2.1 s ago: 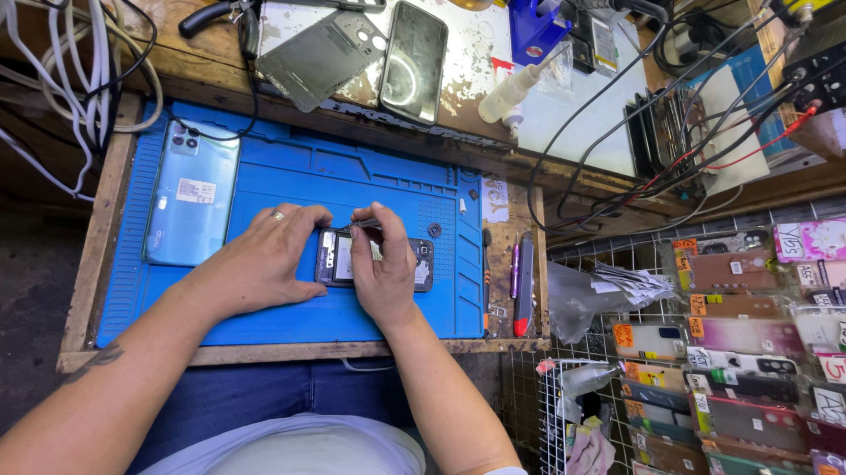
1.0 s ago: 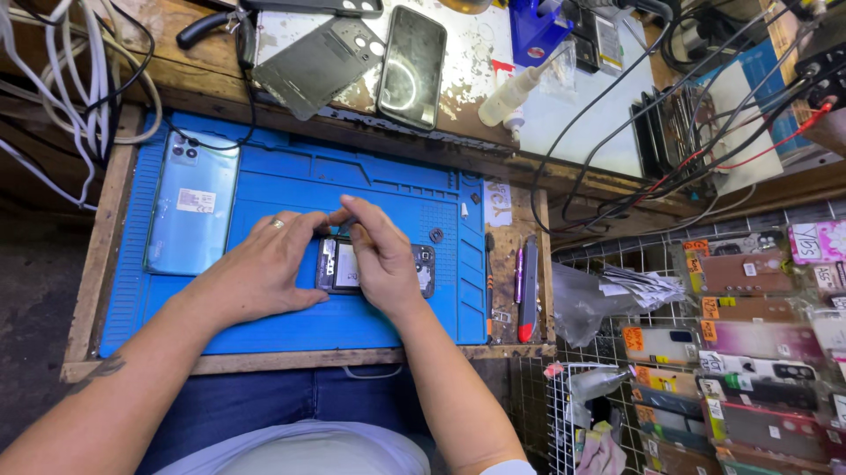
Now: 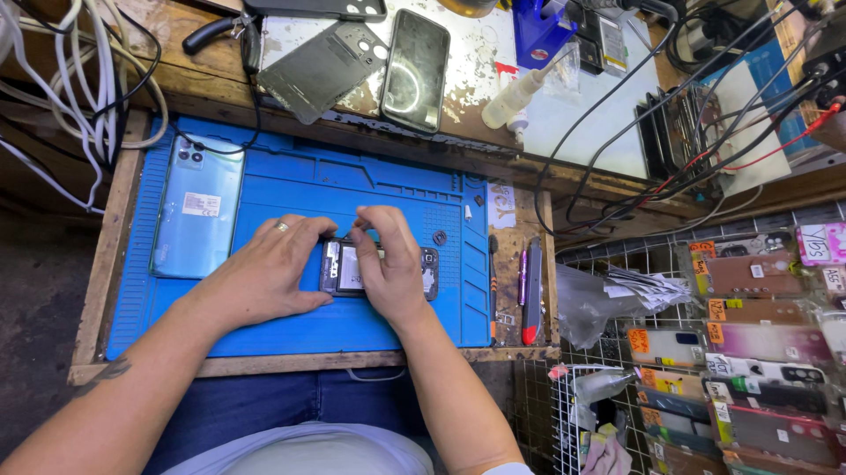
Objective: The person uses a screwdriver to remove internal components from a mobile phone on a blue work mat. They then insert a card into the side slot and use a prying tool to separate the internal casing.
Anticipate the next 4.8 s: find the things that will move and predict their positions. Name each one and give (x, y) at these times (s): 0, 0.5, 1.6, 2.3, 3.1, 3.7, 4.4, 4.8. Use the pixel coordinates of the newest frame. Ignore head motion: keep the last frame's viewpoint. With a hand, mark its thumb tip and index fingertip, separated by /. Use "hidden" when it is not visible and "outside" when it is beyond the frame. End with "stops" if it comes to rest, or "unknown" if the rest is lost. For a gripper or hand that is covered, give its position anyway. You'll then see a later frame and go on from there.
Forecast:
small gray precision screwdriver: (357, 227) (363, 223) (400, 212) (397, 210) (398, 208) stops
left hand: (325, 303)/(330, 230) (323, 304)/(331, 230) (325, 236)/(320, 235) (321, 234)/(317, 231) (328, 238)/(322, 233) (325, 227)/(310, 229) (325, 254)/(320, 247) (327, 248)/(320, 241)
right hand: (356, 232)/(360, 204) (359, 232)/(365, 192) (384, 221)/(419, 184) (384, 218)/(418, 182) (384, 215)/(419, 179) (387, 213)/(422, 177) stops

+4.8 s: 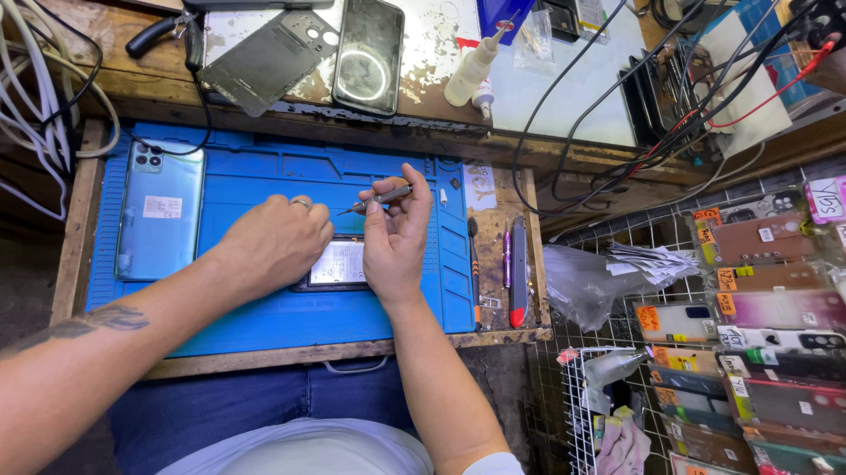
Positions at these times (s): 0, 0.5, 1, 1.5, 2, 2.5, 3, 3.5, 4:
small gray precision screwdriver: (382, 198) (383, 199) (386, 197) (407, 192) (416, 192) (382, 208) (333, 239) (315, 257) hidden
left hand: (311, 244)/(304, 239) (314, 238)/(306, 232) (307, 232)/(300, 231) (311, 158)/(294, 163) (297, 174)/(289, 176) (300, 297)/(308, 224) (311, 298)/(308, 222) (310, 298)/(309, 228) (308, 287)/(312, 248)
right hand: (370, 206)/(400, 166) (372, 206)/(404, 167) (373, 203)/(407, 163) (393, 198)/(431, 162) (406, 197)/(445, 164) (371, 217)/(410, 173) (323, 255)/(333, 212) (315, 257)/(309, 237) (319, 259)/(308, 227)

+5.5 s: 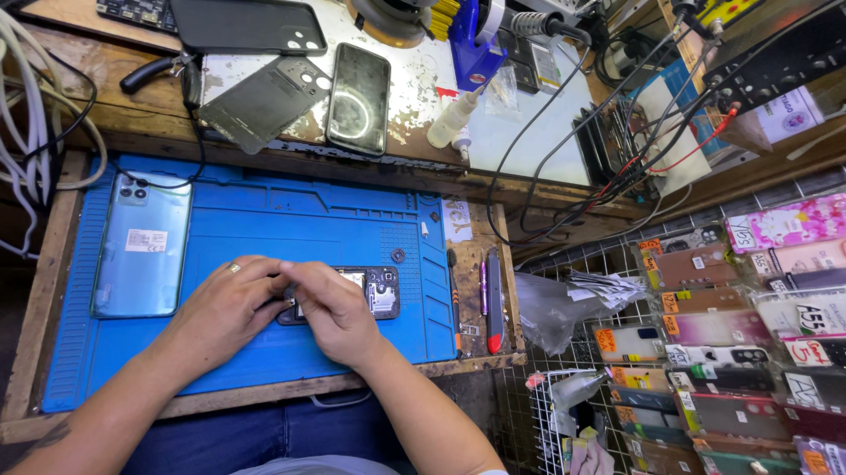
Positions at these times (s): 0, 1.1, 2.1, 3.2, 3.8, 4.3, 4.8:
small gray precision screwdriver: hidden (299, 282) (332, 263) (342, 256) (347, 256) (346, 267) (333, 293)
left hand: (282, 310)/(283, 288) (287, 307)/(290, 284) (270, 300)/(280, 280) (275, 236)/(267, 235) (295, 201)/(283, 191) (272, 244)/(276, 234) (284, 334)/(288, 280)
right hand: (290, 294)/(277, 268) (302, 291)/(298, 258) (326, 273)/(343, 232) (335, 266)/(357, 226) (339, 266)/(359, 225) (331, 279)/(361, 236) (318, 306)/(338, 268)

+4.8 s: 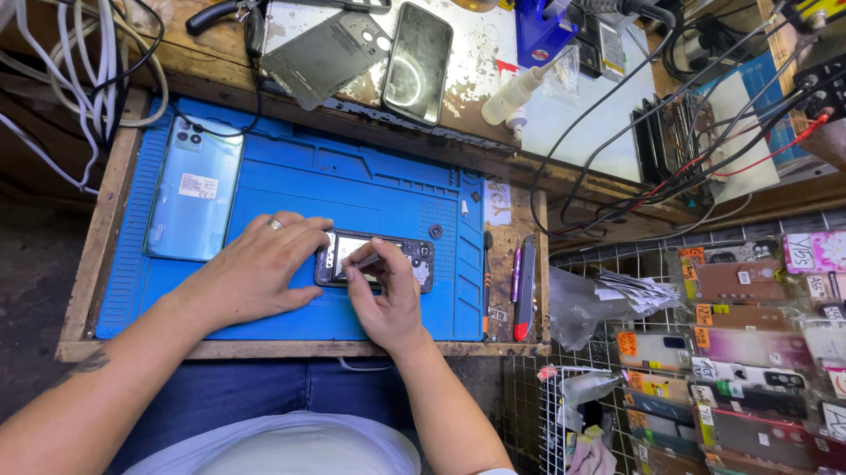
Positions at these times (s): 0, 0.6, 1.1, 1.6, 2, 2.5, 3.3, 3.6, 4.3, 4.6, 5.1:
small gray precision screwdriver: (365, 261) (340, 271) (345, 270) (349, 269) (353, 270) (356, 262) (374, 265) (385, 259) (395, 252) stops
left hand: (312, 296)/(321, 244) (316, 293)/(318, 254) (331, 290)/(336, 267) (324, 292)/(333, 265) (324, 293)/(334, 268) (331, 285)/(333, 272) (330, 283)/(329, 272) (330, 280)/(325, 273) (330, 277)/(323, 269) (322, 277)/(317, 272) (321, 279)/(320, 272)
right hand: (348, 273)/(374, 237) (337, 283)/(340, 261) (340, 272)/(345, 253) (343, 274)/(342, 248) (347, 270)/(352, 250) (357, 268)/(359, 238) (372, 274)/(393, 243) (382, 268)/(408, 236) (392, 260)/(419, 228) stops

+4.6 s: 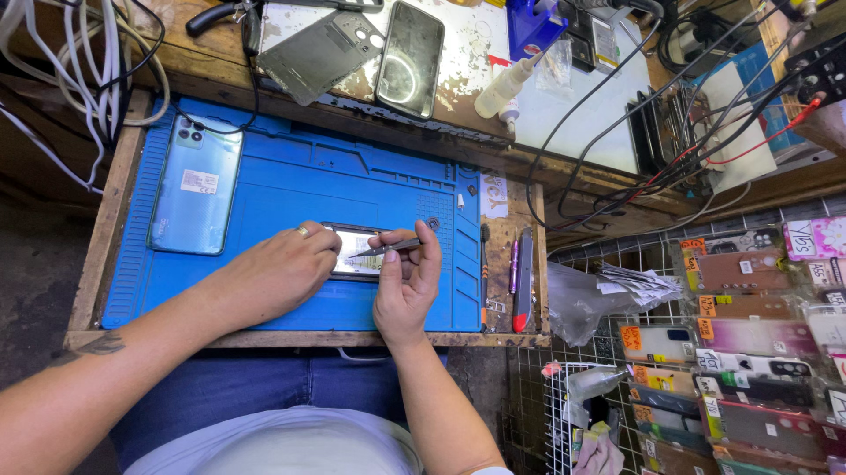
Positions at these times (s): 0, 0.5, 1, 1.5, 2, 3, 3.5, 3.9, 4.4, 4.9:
small gray precision screwdriver: (393, 247) (392, 246) (379, 251) (359, 260) (353, 271) (368, 254) (342, 259) (355, 258) (353, 262) (358, 257)
left hand: (323, 273)/(319, 268) (322, 275)/(321, 268) (328, 270)/(323, 265) (311, 274)/(314, 264) (322, 286)/(328, 271) (322, 180)/(313, 180) (334, 167)/(323, 171) (332, 164)/(322, 169) (336, 177)/(325, 181) (320, 257)/(319, 249)
right hand: (389, 254)/(416, 222) (389, 254)/(417, 221) (373, 261)/(399, 226) (351, 268)/(370, 234) (337, 275)/(346, 244) (357, 261)/(381, 230) (337, 265)/(342, 244) (356, 265)/(361, 240) (346, 263)/(356, 242) (353, 259)/(361, 239)

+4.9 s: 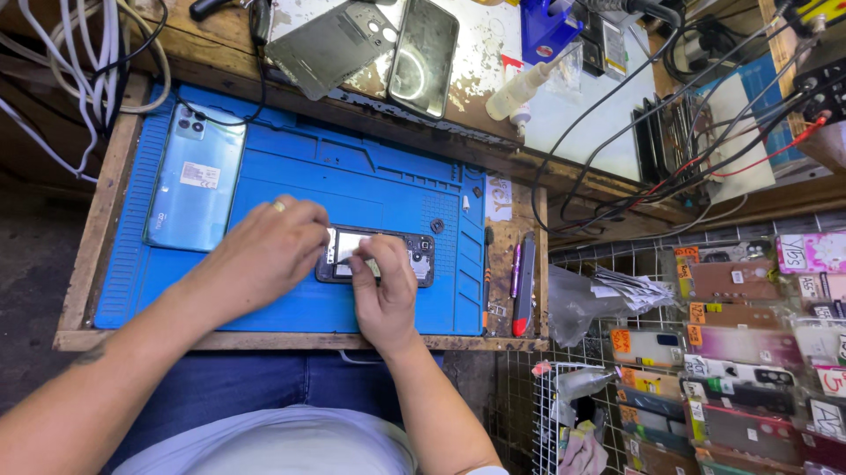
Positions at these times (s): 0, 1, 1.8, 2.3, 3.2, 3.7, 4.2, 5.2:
small gray precision screwdriver: (360, 256) (363, 255) (375, 176) (343, 157) (385, 207) (359, 264) (332, 277) (335, 269)
left hand: (319, 255)/(318, 246) (332, 265)/(329, 258) (323, 248)/(320, 243) (302, 181)/(292, 170) (322, 178)/(326, 168) (314, 288)/(325, 243) (320, 287)/(327, 255) (319, 285)/(330, 257)
right hand: (353, 258)/(364, 239) (355, 254)/(371, 226) (370, 184)/(364, 160) (340, 161)/(345, 158) (389, 197)/(397, 169) (354, 266)/(364, 248) (324, 286)/(330, 264) (338, 276)/(340, 257)

